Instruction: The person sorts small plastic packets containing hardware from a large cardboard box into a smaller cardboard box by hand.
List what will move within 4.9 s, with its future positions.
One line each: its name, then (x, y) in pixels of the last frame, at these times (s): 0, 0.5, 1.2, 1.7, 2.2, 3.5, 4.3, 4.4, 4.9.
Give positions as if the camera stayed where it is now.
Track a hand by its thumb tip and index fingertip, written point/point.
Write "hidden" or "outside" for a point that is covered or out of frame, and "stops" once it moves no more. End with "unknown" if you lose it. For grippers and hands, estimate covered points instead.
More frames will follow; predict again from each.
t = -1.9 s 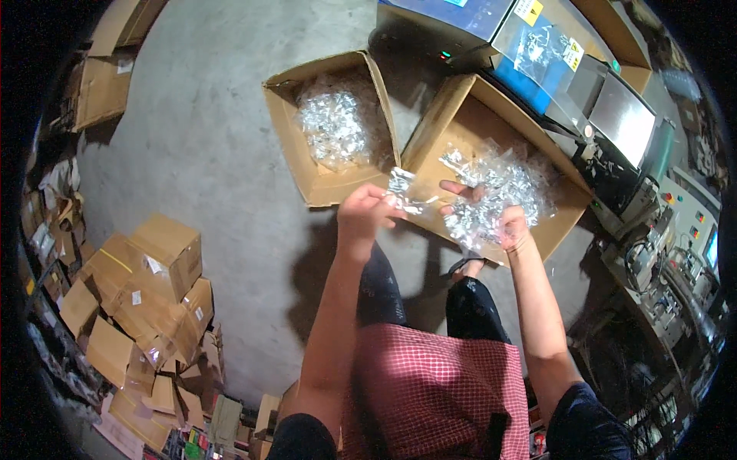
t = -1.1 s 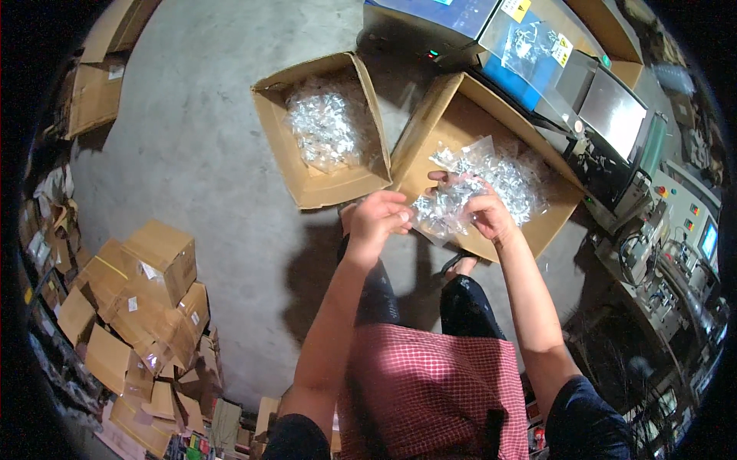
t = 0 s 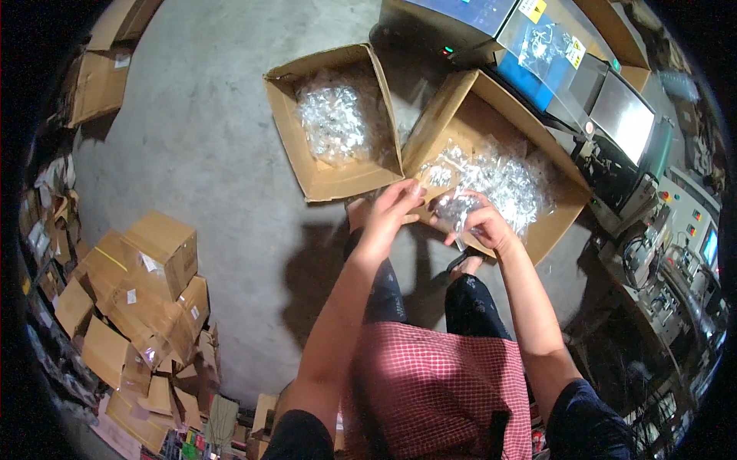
bunch of clear hardware packets: (455, 212) (443, 204) (455, 178) (453, 169) (429, 185) (382, 172) hidden hidden hidden
small clear hardware packet: hidden hidden hidden hidden hidden hidden (394, 103) (385, 111) (411, 110)
small clear hardware packet: hidden hidden hidden hidden hidden hidden (439, 168) (454, 166) (449, 166)
left hand: (417, 191)/(419, 186) (398, 173)/(400, 172) (387, 185)/(376, 170) (401, 195)/(404, 186) (415, 184)/(418, 170) (359, 176)/(367, 165) (403, 125)/(405, 120) (395, 136)/(397, 131) (414, 103)/(408, 100)
right hand: (466, 227)/(440, 199) (440, 219)/(428, 187) (463, 199)/(441, 158) (458, 179)/(442, 156) (454, 175)/(418, 176) (442, 176)/(431, 170) (441, 171)/(437, 149) (437, 171)/(435, 160) (451, 178)/(450, 167)

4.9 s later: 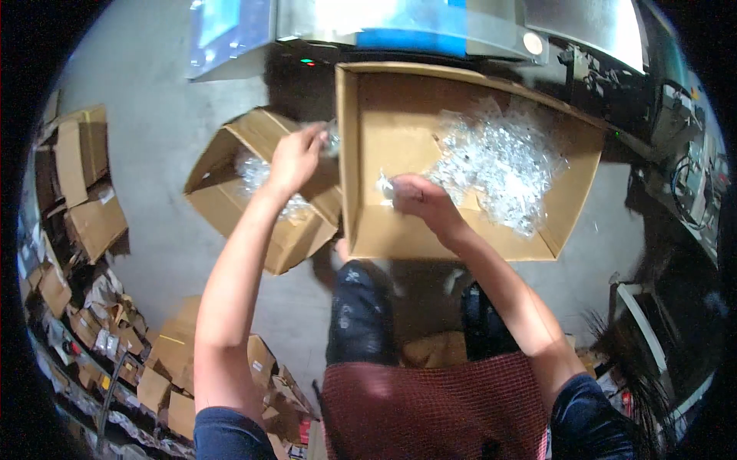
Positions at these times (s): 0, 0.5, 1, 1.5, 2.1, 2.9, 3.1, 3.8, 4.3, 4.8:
small clear hardware packet: (329, 139) (298, 242) hidden hidden hidden hidden hidden hidden hidden hidden
small clear hardware packet: (388, 187) (305, 236) hidden hidden hidden hidden hidden hidden hidden hidden
bunch of clear hardware packets: hidden hidden hidden (510, 197) (527, 241) (309, 274) (297, 275) (304, 271) (352, 273) (426, 267)
small clear hardware packet: hidden hidden hidden hidden hidden hidden (262, 272) (238, 263) (210, 255) outside
left hand: (322, 136)/(320, 131) (277, 234)/(295, 234) (265, 250)/(284, 243) (417, 227)/(411, 213) (475, 228)/(476, 217) (253, 249)/(279, 231) (243, 261)/(252, 247) (228, 274)/(233, 251) (205, 266)/(203, 246) (338, 25)/(338, 14)
right hand: (396, 201)/(392, 187) (303, 255)/(306, 228) (373, 197)/(379, 179) (488, 200)/(504, 162) (535, 239)/(533, 221) (352, 302)/(322, 289) (333, 295)/(303, 284) (335, 279)/(299, 272) (384, 290)/(351, 275) (443, 267)/(427, 242)

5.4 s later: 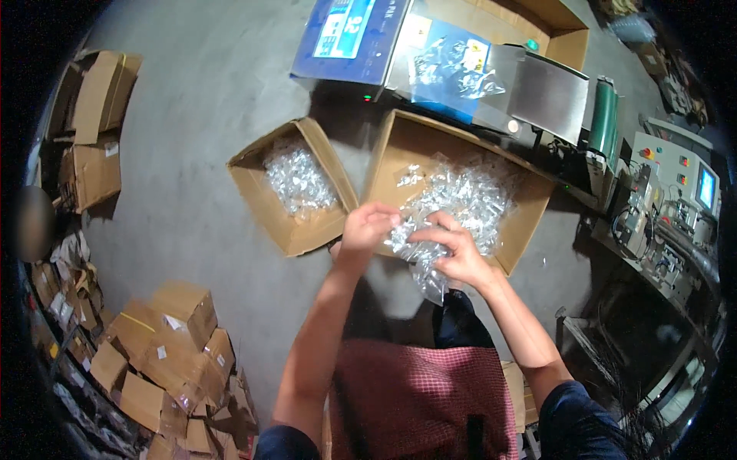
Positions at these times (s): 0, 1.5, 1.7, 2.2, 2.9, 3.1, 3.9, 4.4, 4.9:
bunch of clear hardware packets: (424, 253) (418, 259) (425, 263) (434, 246) (454, 234) (450, 234) (464, 200) (362, 200) (308, 224)
clear plastic packet: hidden (340, 235) (348, 229) (372, 216) (390, 204) (387, 209) (347, 222) hidden hidden
left hand: (397, 218)/(396, 214) (325, 240)/(324, 225) (329, 239)/(336, 218) (356, 216)/(368, 204) (384, 202)/(386, 190) (383, 207)/(385, 196) (330, 215)/(331, 208) (384, 276)/(387, 266) (295, 264)/(295, 252)
right hand: (440, 263)/(415, 240) (429, 255)/(418, 241) (426, 264)/(408, 239) (427, 240)/(412, 215) (459, 228)/(451, 215) (456, 226)/(448, 215) (456, 200)/(451, 196) (350, 224)/(348, 216) (301, 238)/(302, 235)

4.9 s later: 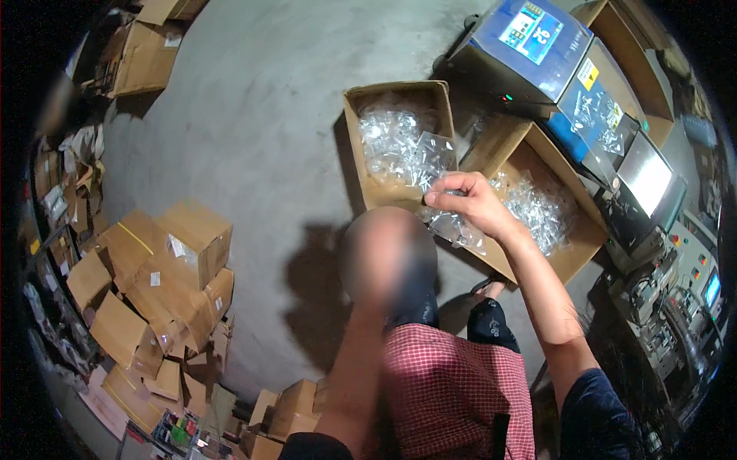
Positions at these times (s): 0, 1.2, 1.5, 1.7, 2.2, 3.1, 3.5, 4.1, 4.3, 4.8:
bunch of clear hardware packets: (443, 193) (550, 237) (554, 231) (544, 219) (495, 195) (452, 162) hidden hidden hidden hidden
clear plastic packet: hidden (516, 192) (498, 258) (496, 256) (459, 234) (414, 225) (414, 249) hidden hidden hidden
left hand: (403, 230)/(403, 216) (525, 160)/(528, 158) (510, 226)/(513, 231) (511, 222)/(513, 220) (467, 205)/(476, 209) (402, 192)/(406, 186) (402, 219)/(410, 229) (394, 366)/(380, 360) (378, 384)/(371, 379) (445, 376)/(434, 378)
right hand: (432, 204)/(429, 201) (545, 227)/(541, 220) (554, 229)/(543, 206) (555, 224)/(533, 182) (510, 168)/(479, 149) (491, 149)/(472, 122) (473, 195)/(469, 186) (492, 385)/(498, 377) (487, 401)/(491, 402) (477, 291)/(468, 279)

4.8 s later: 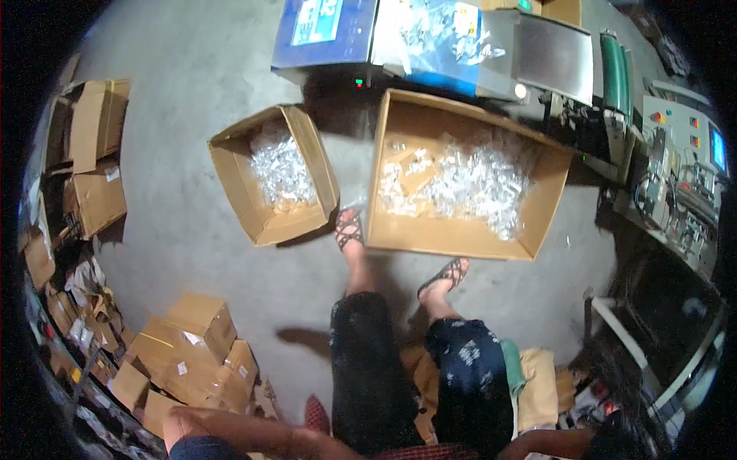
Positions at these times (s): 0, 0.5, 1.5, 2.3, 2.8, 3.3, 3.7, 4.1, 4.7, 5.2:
clear plastic packet: hidden hidden hidden (366, 161) (366, 161) (353, 147) (327, 197) (336, 194) (348, 191) (454, 67)
left hand: (388, 393)/(386, 395) (418, 51)/(437, 71) (363, 231)/(362, 208) (374, 235)/(372, 229) (291, 195)/(260, 185) (331, 228)/(319, 204) (331, 217)/(327, 206) (340, 215)/(334, 203) (334, 210)/(336, 213) (342, 215)/(346, 188)
right hand: (414, 291)/(407, 280) (479, 196)/(477, 176) (349, 135)/(335, 129) (360, 138)/(359, 136) (361, 152)/(354, 144) (358, 146)/(359, 140) (327, 175)/(323, 175) (343, 182)/(336, 187) (357, 203)/(358, 198) (485, 73)/(474, 60)

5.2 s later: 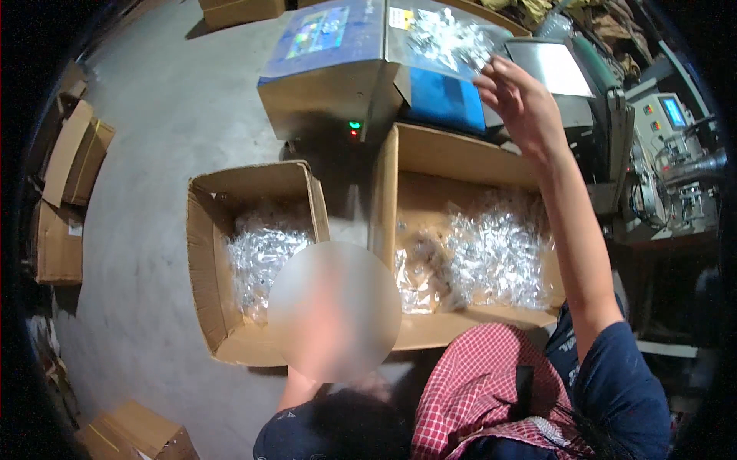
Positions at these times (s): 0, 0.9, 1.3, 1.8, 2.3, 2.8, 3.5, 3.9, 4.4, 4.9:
small clear hardware packet: hidden (407, 228) (418, 193) (515, 42) (442, 39) hidden hidden hidden hidden hidden
small clear hardware packet: hidden hidden hidden hidden hidden (392, 236) (329, 277) (313, 274) (316, 267) (239, 285)
small clear hardware packet: hidden hidden hidden hidden hidden hidden hidden (421, 255) (413, 224) (249, 281)
left hand: (336, 307)/(342, 262) (348, 313)/(344, 278) (341, 308)/(346, 287) (334, 306)/(342, 284) (322, 308)/(328, 283) (340, 299)/(347, 275) (327, 272)/(328, 263) (328, 287)/(315, 253) (352, 273)/(336, 244) (275, 276)/(256, 257)
right hand: (506, 62)/(488, 62) (403, 237)/(412, 218) (435, 196)/(431, 193) (524, 53)/(518, 47) (462, 56)/(452, 45) (388, 242)/(391, 219) (404, 236)/(403, 212) (437, 260)/(428, 252) (434, 242)/(437, 238) (400, 207)/(393, 222)

